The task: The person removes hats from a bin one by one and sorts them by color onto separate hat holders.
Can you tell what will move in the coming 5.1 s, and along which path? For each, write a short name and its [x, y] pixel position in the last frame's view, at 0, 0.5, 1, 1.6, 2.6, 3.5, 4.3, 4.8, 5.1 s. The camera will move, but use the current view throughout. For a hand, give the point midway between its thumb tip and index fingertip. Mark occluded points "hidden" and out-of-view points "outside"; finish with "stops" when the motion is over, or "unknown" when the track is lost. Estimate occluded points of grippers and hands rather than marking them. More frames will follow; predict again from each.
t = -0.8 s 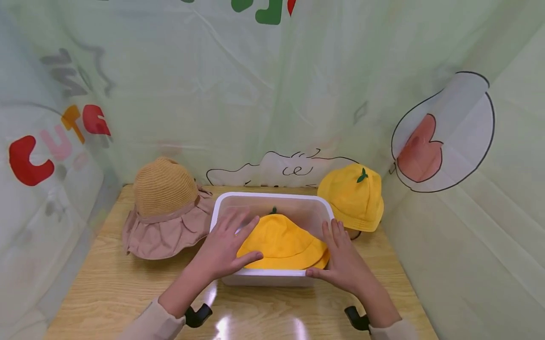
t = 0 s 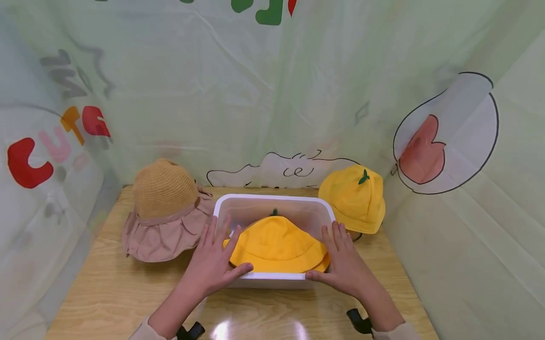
right hand: [327, 249] [316, 232] [307, 226] [296, 223] [290, 218] [290, 221] [289, 221] [291, 225] [294, 225]

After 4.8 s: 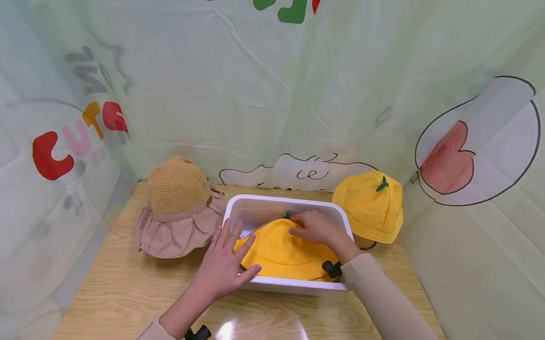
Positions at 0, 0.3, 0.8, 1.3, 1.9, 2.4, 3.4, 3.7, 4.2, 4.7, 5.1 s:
yellow bucket hat with green sprout: [285, 250] [285, 250] [287, 248] [289, 247] [291, 246] [293, 239] [301, 222] [304, 219] [307, 217] [313, 217] [322, 215]
right hand: [303, 229] [305, 230] [308, 223] [310, 222] [313, 220] [318, 217] [332, 204] [336, 201] [341, 199] [348, 196] [357, 194]

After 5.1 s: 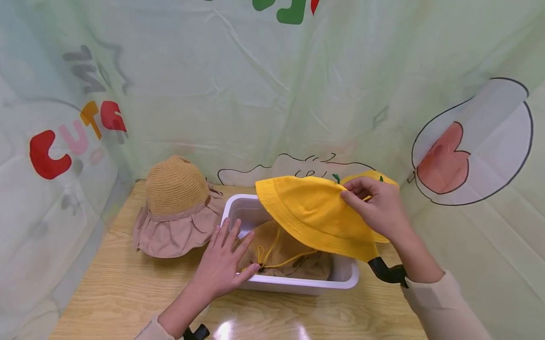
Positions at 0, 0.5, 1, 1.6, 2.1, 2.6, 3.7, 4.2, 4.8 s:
yellow bucket hat with green sprout: [320, 213] [331, 211] [341, 209] [355, 205] [365, 205] [379, 203] [410, 201] [427, 203] [449, 209]
right hand: [354, 193] [367, 191] [381, 189] [396, 184] [408, 184] [425, 184] [463, 182] [483, 186] [514, 191]

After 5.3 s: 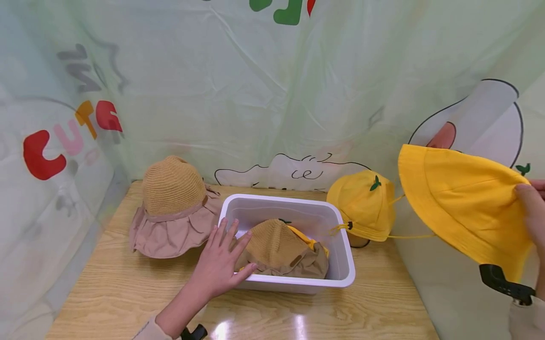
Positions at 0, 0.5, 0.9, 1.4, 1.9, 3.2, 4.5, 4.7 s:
yellow bucket hat with green sprout: [441, 204] [439, 201] [438, 199] [431, 195] [412, 192] [382, 199] [373, 200] [371, 200]

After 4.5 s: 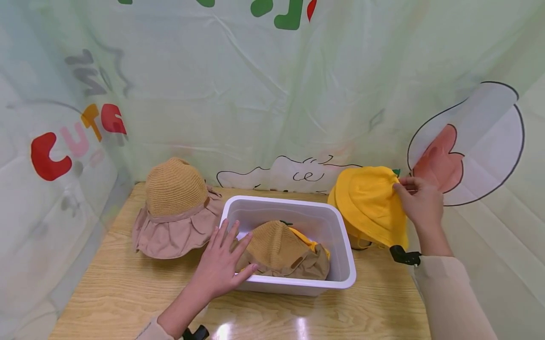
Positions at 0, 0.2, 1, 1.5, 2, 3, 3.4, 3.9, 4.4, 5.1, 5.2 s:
right hand: [410, 183] [409, 184] [402, 185] [405, 185] [403, 187] [400, 195] [400, 194] [396, 193] [400, 189] [400, 192] [398, 198]

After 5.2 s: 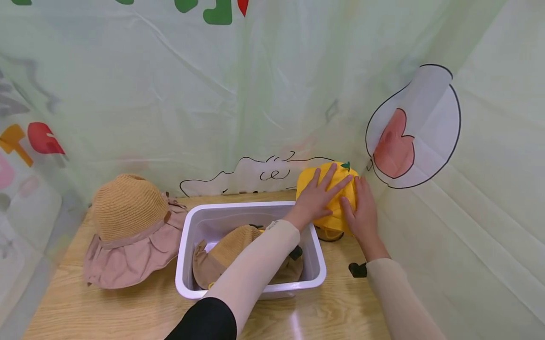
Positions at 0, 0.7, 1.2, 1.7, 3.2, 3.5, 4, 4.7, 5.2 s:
tan straw hat with brown ruffled brim: [231, 248] [231, 248] [231, 248] [231, 248] [231, 248] [231, 248] [231, 248] [233, 264] [230, 260]
left hand: [353, 196] [346, 187] [317, 186] [292, 203] [273, 218] [274, 222] [266, 236] stops
right hand: [360, 187] [357, 197] [340, 207] [323, 221] [307, 243] [306, 243] unknown

